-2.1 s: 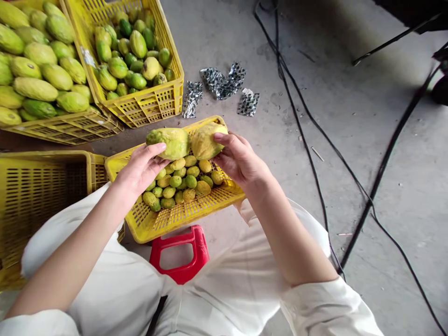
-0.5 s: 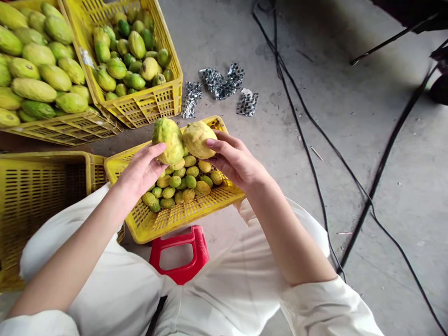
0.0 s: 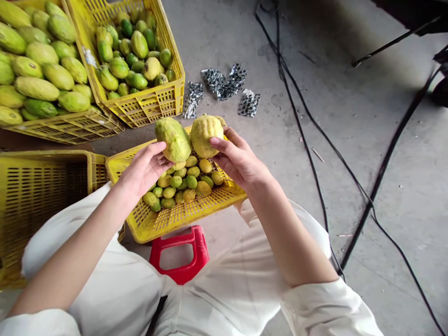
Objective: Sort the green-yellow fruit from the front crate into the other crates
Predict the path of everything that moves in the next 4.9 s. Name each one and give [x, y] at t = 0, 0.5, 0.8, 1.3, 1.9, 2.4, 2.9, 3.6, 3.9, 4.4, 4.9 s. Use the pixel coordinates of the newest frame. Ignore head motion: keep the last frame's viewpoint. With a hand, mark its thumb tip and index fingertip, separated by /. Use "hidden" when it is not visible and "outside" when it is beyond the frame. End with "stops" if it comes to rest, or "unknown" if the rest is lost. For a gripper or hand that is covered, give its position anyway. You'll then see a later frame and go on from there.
oval yellow-green fruit: [173, 139] [170, 139] [170, 140] [171, 138] [175, 141] [173, 142] [170, 148] [171, 149] [173, 149] stops
ridged green-yellow fruit: [207, 136] [204, 136] [203, 135] [204, 136] [207, 137] [216, 132] [211, 140] [212, 139] [214, 138] [208, 138] [210, 139]
left hand: [167, 143]/[164, 142] [168, 140]/[167, 135] [168, 139]/[168, 135] [167, 139]/[168, 131] [167, 138]/[168, 138] [176, 144]/[172, 139] [176, 149]/[164, 141] [176, 147]/[167, 143] [175, 149]/[171, 141] [173, 143]/[171, 144] [173, 145]/[167, 145]
right hand: [206, 136]/[209, 128] [210, 133]/[213, 129] [207, 133]/[209, 131] [208, 131]/[214, 133] [206, 129]/[207, 131] [213, 125]/[211, 131] [194, 153]/[209, 130] [198, 150]/[215, 127] [201, 144]/[216, 129] [197, 146]/[206, 132] [201, 143]/[214, 128]

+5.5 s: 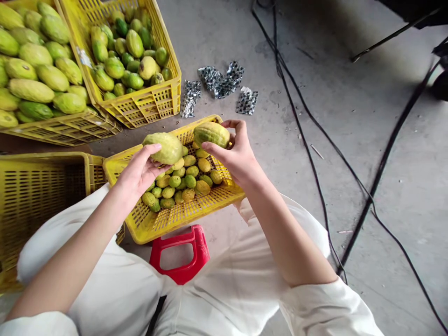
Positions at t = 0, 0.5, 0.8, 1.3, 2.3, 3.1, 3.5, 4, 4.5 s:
left hand: [164, 143]/[158, 143] [162, 141]/[158, 141] [154, 135]/[151, 135] [160, 141]/[158, 140] [161, 143]/[153, 146] [162, 139]/[158, 141] [165, 138]/[157, 139] [157, 130]/[156, 133] [163, 135]/[159, 143]

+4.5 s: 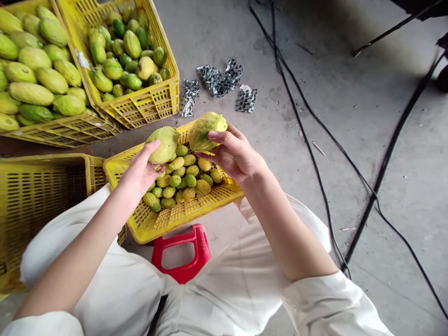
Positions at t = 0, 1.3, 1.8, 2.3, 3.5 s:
oval yellow-green fruit: [162, 145] hidden hidden outside hidden
ridged green-yellow fruit: [207, 132] [156, 115] hidden hidden hidden
right hand: [202, 133]/[206, 123] [153, 105]/[156, 108] unknown

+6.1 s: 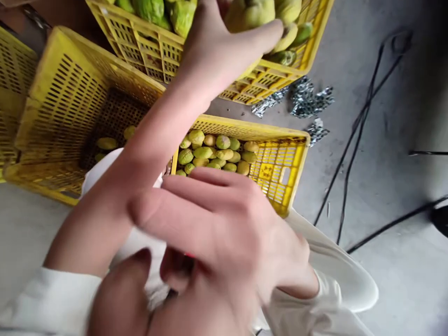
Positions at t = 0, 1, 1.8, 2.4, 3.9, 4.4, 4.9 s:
wrinkled yellow fruit: [250, 23] [274, 39] [279, 55] [285, 146] [305, 133] [316, 135] [307, 128]
large smooth yellow-green fruit: hidden hidden hidden [323, 188] [396, 173] [385, 171] [384, 165]
left hand: [252, 47]/[240, 19] [265, 61]/[258, 31] [282, 51]/[283, 62] [300, 131]/[289, 145] [323, 122]/[299, 125] [329, 131]/[308, 121] [325, 124]/[308, 108]
right hand: [183, 220]/[180, 215] [208, 186]/[201, 184] [201, 183]/[197, 171] [350, 191]/[316, 172] [447, 176]/[391, 161] [441, 171]/[371, 159] [434, 164]/[381, 157]

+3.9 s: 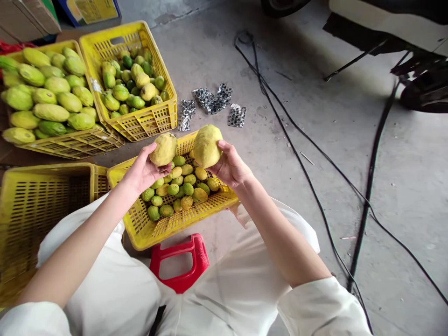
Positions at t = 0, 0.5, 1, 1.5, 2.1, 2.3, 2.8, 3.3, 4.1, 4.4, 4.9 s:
large smooth yellow-green fruit: [207, 147] [207, 147] [211, 142] [214, 145] [205, 151] [203, 149] [202, 148] [210, 142] [218, 137] [216, 137] [212, 141]
left hand: [158, 143]/[162, 146] [158, 147]/[154, 145] [156, 145]/[152, 138] [152, 141]/[151, 141] [154, 141]/[151, 133] [153, 145]/[151, 139] [146, 142]/[147, 140] [152, 142]/[154, 144] [164, 152]/[159, 149] [162, 151]/[159, 149] [159, 149]/[152, 150]
right hand: [212, 139]/[209, 139] [212, 137]/[205, 142] [217, 132]/[213, 136] [220, 130]/[209, 136] [205, 143]/[204, 145] [203, 149]/[203, 140] [204, 146]/[204, 140] [215, 136]/[211, 136] [222, 129]/[213, 131] [216, 133]/[212, 133] [213, 135]/[213, 137]

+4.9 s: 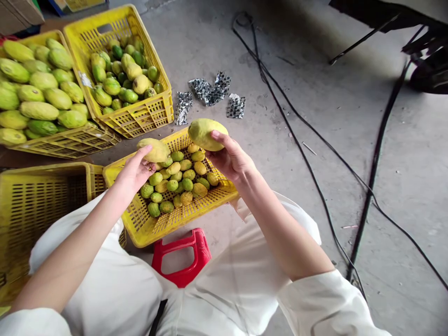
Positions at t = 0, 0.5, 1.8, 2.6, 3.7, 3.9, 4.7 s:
wrinkled yellow fruit: [153, 150] [154, 153] [160, 155] [161, 158] [154, 148] [154, 149] [160, 149]
large smooth yellow-green fruit: [207, 134] [206, 135] [204, 134] [198, 134] [190, 143] [189, 143] [186, 144]
left hand: [153, 145]/[145, 147] [154, 147]/[150, 146] [159, 152]/[155, 150] [155, 149]/[161, 151] [151, 147]/[147, 142] [153, 148]/[148, 142] [157, 149]/[154, 144]
right hand: [208, 127]/[209, 129] [202, 133]/[216, 129] [206, 126]/[206, 132] [202, 129]/[200, 132] [188, 135]/[196, 134] [185, 139]/[193, 132] [186, 142]/[186, 134]

